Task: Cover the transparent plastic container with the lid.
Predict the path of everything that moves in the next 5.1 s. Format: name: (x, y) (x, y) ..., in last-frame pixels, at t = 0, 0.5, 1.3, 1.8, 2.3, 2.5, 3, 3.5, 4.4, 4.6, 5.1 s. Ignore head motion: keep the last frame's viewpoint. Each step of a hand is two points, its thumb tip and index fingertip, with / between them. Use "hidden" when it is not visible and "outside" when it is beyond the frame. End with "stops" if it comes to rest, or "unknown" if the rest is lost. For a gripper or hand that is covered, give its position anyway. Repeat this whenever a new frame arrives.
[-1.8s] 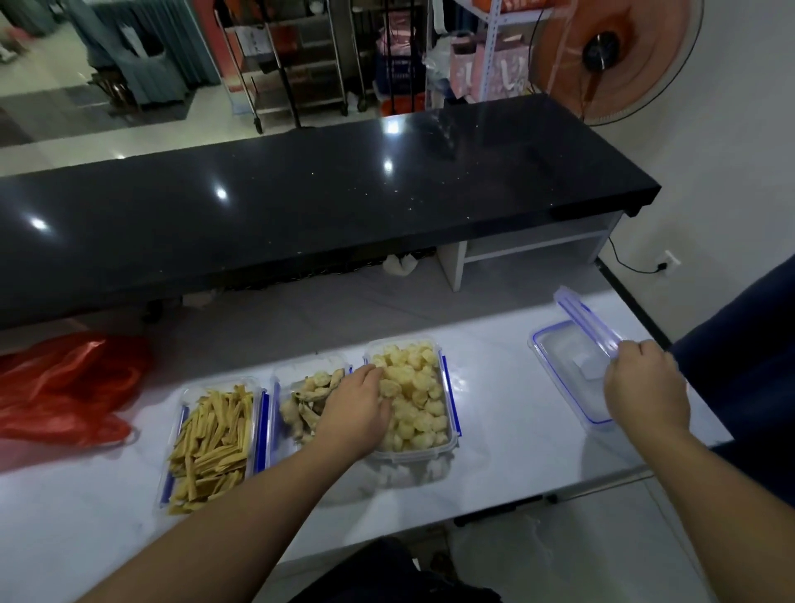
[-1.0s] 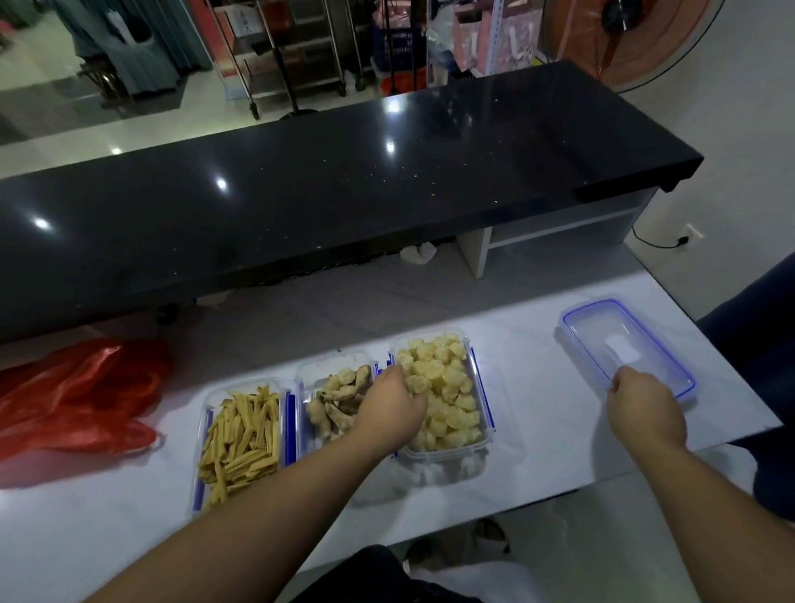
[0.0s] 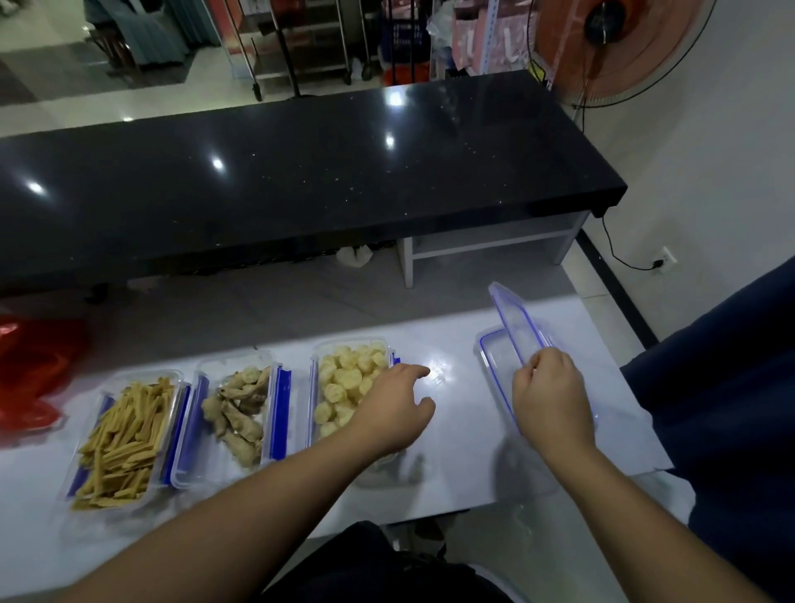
clear plastic lid with blue rim: (525, 333) (373, 336) (354, 397) (354, 400) (366, 389) (367, 390) (373, 388) stops
clear plastic lid with blue rim: (515, 373) (515, 373) (515, 373) (515, 373) (515, 373) (515, 373) (515, 373) (515, 373) (515, 373) (515, 373) (529, 382)
clear container of pale round food pieces: (352, 395) (352, 395) (352, 395) (352, 395) (352, 395) (352, 395) (370, 397) stops
left hand: (425, 393)/(424, 364) (330, 353)/(333, 352) (316, 396)/(320, 393) (316, 399)/(317, 407) (329, 384)/(324, 378) (330, 385)/(321, 371) (334, 389)/(333, 385) (333, 387)/(337, 384) (352, 373)/(348, 343) (426, 368)/(428, 340) (512, 406)/(502, 407)
right hand: (533, 365)/(534, 377) (412, 352)/(400, 353) (386, 405)/(396, 406) (382, 402)/(393, 395) (395, 391)/(406, 386) (396, 390)/(408, 387) (402, 387)/(427, 366) (402, 394)/(413, 386) (442, 372)/(454, 352) (517, 371)/(532, 353) (569, 401)/(580, 393)

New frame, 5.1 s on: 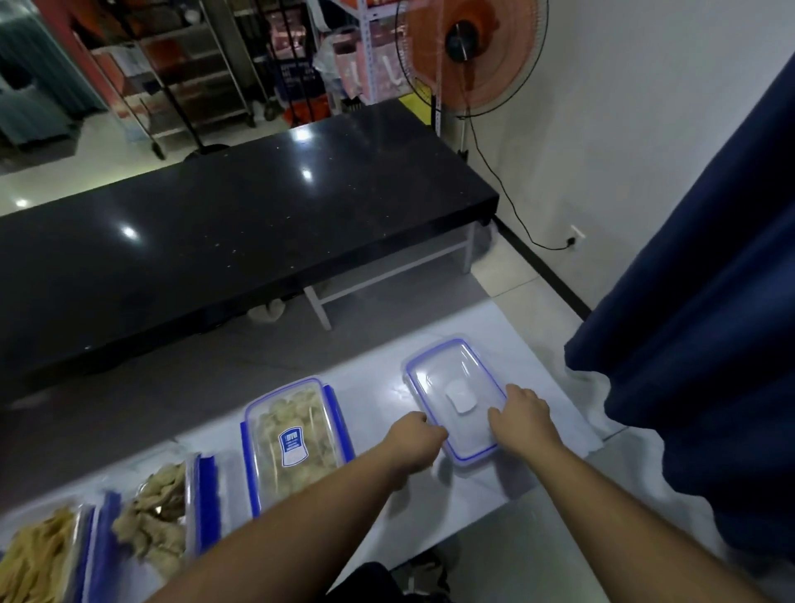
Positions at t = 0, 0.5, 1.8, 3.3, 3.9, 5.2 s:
clear plastic lid with blue rim: (458, 399) (449, 380) (126, 472) (163, 528) (163, 529) (185, 514)
clear container of ginger pieces: (155, 528) (155, 528) (155, 528) (155, 528) (155, 528) (184, 529)
left hand: (443, 431)/(437, 433) (406, 411)/(408, 395) (56, 512)/(75, 489) (100, 554)/(110, 558) (107, 546)/(122, 547) (135, 528)/(135, 526)
right hand: (497, 408)/(508, 396) (491, 388)/(495, 378) (153, 471)/(182, 438) (199, 519)/(214, 499) (197, 515)/(207, 518) (224, 503)/(239, 503)

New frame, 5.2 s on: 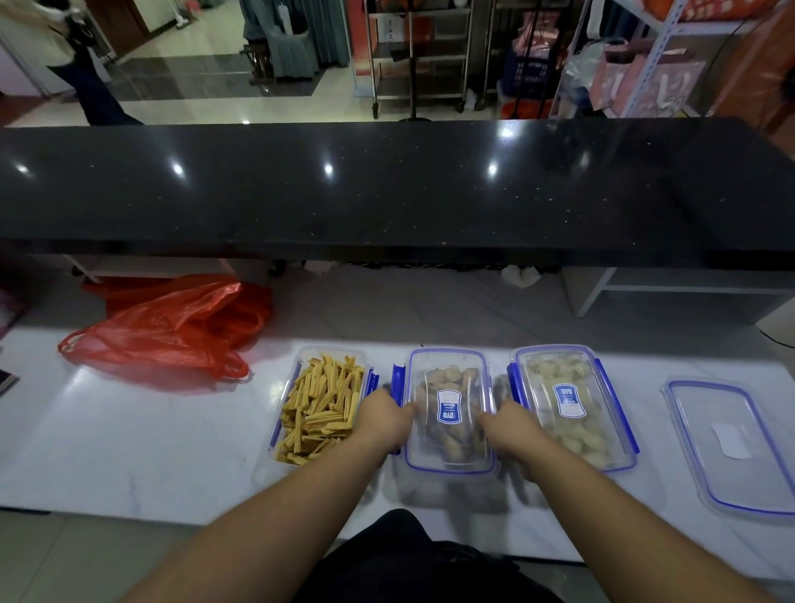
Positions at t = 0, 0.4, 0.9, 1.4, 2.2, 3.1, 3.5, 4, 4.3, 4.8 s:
clear plastic lid with blue rim: (730, 445) (730, 445) (730, 445) (730, 445) (730, 445) (733, 401) (585, 337) (388, 320) (338, 344) (336, 395)
left hand: (412, 399)/(403, 398) (409, 398)/(408, 394) (410, 397)/(407, 390) (415, 397)/(407, 391) (693, 429)/(683, 401) (712, 429)/(710, 430) (592, 347)/(581, 328) (397, 309)/(389, 313) (318, 340)/(322, 335) (287, 381)/(296, 380)
right hand: (489, 419)/(491, 426) (484, 414)/(488, 421) (486, 412)/(486, 421) (489, 408)/(494, 414) (762, 459)/(775, 450) outside (635, 358)/(629, 348) (380, 361)/(386, 327) (343, 361)/(357, 339) (355, 402)/(371, 385)

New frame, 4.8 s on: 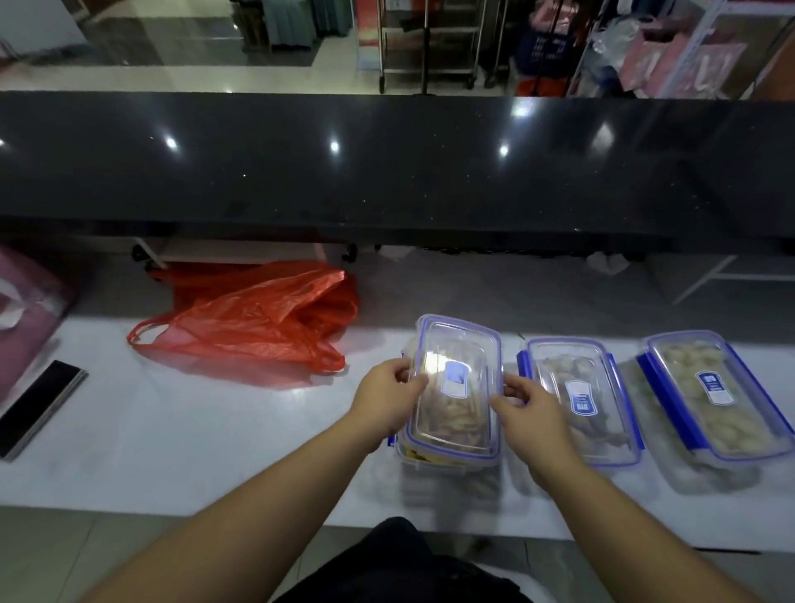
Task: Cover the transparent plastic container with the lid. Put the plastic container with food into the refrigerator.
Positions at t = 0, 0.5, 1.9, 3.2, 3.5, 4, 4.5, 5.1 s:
clear plastic lid with blue rim: (455, 388) (443, 400) (443, 401) (451, 392) (501, 389) outside outside outside
clear container of yellow tofu sticks: (447, 410) (447, 410) (442, 410) (449, 402) (504, 404) outside outside outside
left hand: (421, 375)/(427, 374) (408, 393)/(410, 396) (408, 392)/(401, 399) (419, 384)/(419, 383) (476, 381)/(465, 370) outside outside outside
right hand: (492, 396)/(500, 378) (483, 400)/(487, 384) (476, 403)/(483, 401) (487, 399)/(485, 396) (552, 407)/(545, 400) outside outside outside

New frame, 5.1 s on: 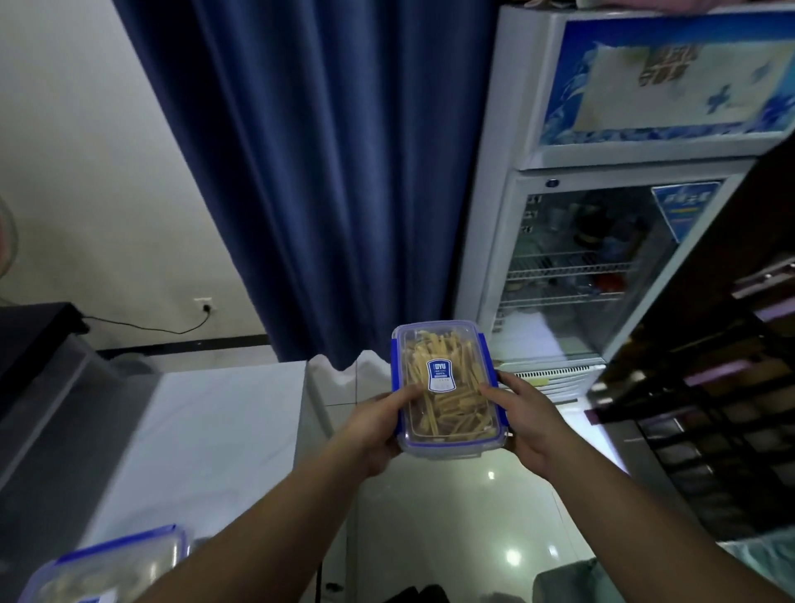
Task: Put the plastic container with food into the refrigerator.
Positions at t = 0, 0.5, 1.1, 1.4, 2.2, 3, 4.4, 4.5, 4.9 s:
clear plastic lid with blue rim: (445, 384) (470, 307) (455, 268) (433, 260) (431, 257) (509, 265) (566, 235) (563, 233) (543, 229)
clear container of yellow tofu sticks: (445, 393) (471, 312) (456, 272) (433, 263) (431, 260) (507, 268) (566, 238) (564, 236) (544, 233)
glass refrigerator door: (590, 274) (590, 274) (590, 274) (585, 261) (596, 267) (647, 297) (680, 309) stops
left hand: (423, 390)/(425, 398) (450, 314)/(450, 323) (438, 276)/(437, 286) (418, 269)/(420, 277) (415, 263)/(417, 273) (495, 270)/(493, 279) (550, 246)/(546, 251) (551, 243)/(544, 252) (525, 246)/(519, 244)
right hand: (481, 383)/(479, 369) (498, 309)/(495, 303) (495, 261)/(489, 268) (495, 263)/(491, 259) (492, 262)/(494, 259) (563, 342)/(563, 333) (588, 250)/(582, 253) (584, 245)/(580, 249) (559, 240)/(560, 240)

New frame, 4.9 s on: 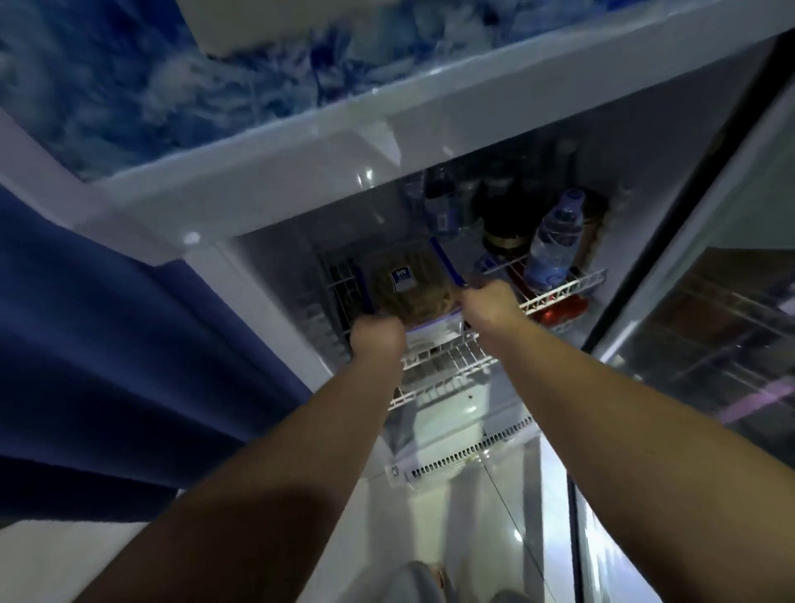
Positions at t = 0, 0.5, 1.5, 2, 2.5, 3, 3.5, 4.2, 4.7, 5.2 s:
clear plastic lid with blue rim: (407, 283) (375, 277) (370, 280) (370, 280) hidden hidden hidden hidden hidden hidden
clear container of yellow tofu sticks: (410, 296) (379, 289) (376, 294) (376, 294) hidden hidden hidden hidden hidden hidden
left hand: (387, 322)/(377, 314) (369, 304)/(348, 300) (419, 428)/(404, 377) outside unknown
right hand: (449, 295)/(452, 288) (418, 292)/(415, 284) (518, 396)/(519, 388) outside/(378, 581) unknown

